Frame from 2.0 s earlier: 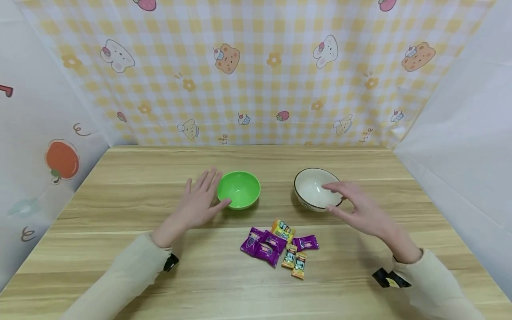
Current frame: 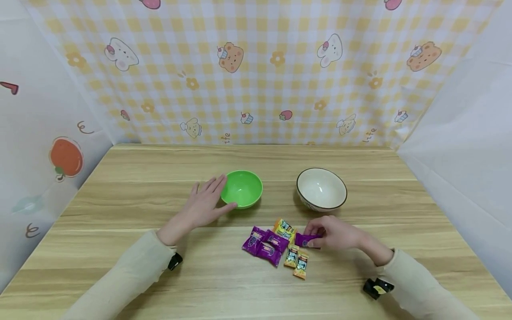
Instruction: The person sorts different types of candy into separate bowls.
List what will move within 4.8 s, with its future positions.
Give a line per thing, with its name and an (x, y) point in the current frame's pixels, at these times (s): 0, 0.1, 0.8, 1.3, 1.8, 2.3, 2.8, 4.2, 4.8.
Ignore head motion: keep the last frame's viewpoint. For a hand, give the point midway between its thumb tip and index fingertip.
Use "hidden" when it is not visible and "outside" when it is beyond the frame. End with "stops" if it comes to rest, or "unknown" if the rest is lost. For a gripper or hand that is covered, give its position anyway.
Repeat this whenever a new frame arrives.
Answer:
purple wrapped candy: (307, 240) (307, 239) (299, 221) (281, 208) (268, 193) (260, 181) (240, 194) stops
right hand: (305, 245) (304, 244) (298, 223) (279, 209) (265, 193) (257, 180) (254, 179) (273, 230) (269, 239)

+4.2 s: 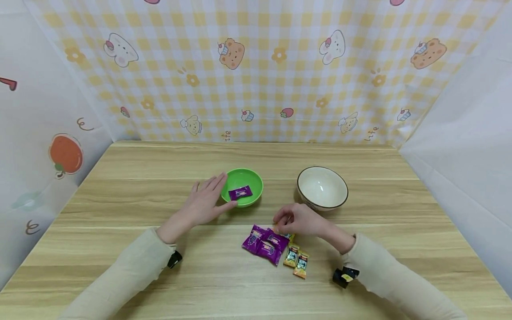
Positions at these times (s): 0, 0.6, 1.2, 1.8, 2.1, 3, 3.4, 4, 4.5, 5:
purple wrapped candy: (276, 239) (274, 239) (272, 242) (275, 235) (279, 223) (265, 193) (258, 182) (236, 192) stops
right hand: (273, 229) (269, 238) (268, 244) (271, 238) (274, 223) (259, 191) (253, 180) (257, 184) (259, 216) (261, 244)

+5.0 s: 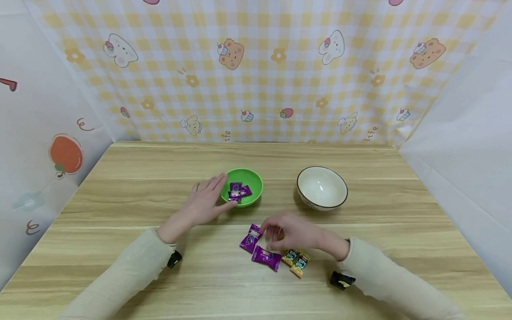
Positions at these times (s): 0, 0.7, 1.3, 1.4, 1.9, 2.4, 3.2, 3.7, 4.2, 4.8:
purple wrapped candy: (266, 258) (265, 258) (266, 253) (266, 252) (267, 249) (271, 238) (273, 202) (264, 186) (254, 178) (251, 193)
right hand: (261, 244) (259, 257) (259, 257) (259, 256) (262, 254) (266, 241) (267, 203) (260, 186) (251, 177) (258, 185)

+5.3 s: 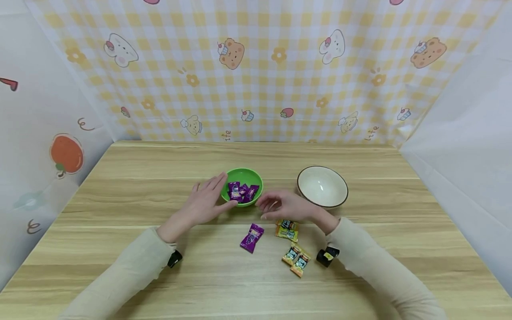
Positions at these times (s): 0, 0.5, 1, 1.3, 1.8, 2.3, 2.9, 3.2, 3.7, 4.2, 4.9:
purple wrapped candy: (252, 237) (252, 237) (251, 238) (251, 238) (254, 238) (258, 235) (265, 221) (266, 209) (262, 187) (244, 194) (244, 194)
right hand: (257, 213) (249, 227) (247, 236) (249, 239) (252, 241) (254, 236) (261, 221) (263, 208) (259, 185) (253, 177) (265, 179)

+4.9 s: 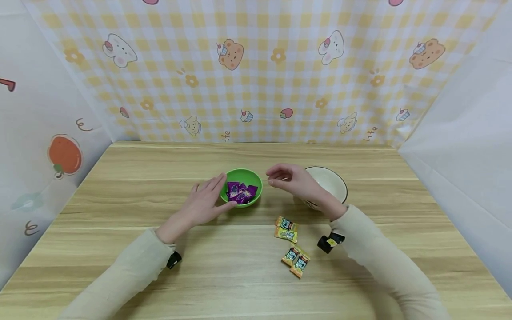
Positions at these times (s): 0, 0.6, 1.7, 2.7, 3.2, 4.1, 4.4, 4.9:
right hand: (265, 180) (299, 183) (331, 191) stops

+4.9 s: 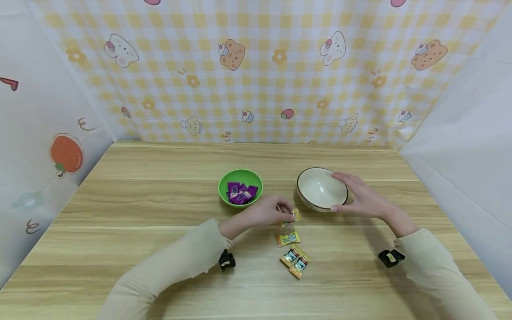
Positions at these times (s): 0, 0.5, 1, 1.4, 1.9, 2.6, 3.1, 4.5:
yellow-orange wrapped candy: (290, 217) (300, 196) (314, 188) (321, 186) (316, 199) stops
yellow wrapped candy: (289, 238) (289, 238) (289, 238) (289, 238) (289, 238) (289, 238) (290, 237) (296, 220)
left hand: (292, 219) (304, 197) (318, 187) (327, 184) (325, 186) (301, 225) (289, 234) (296, 221)

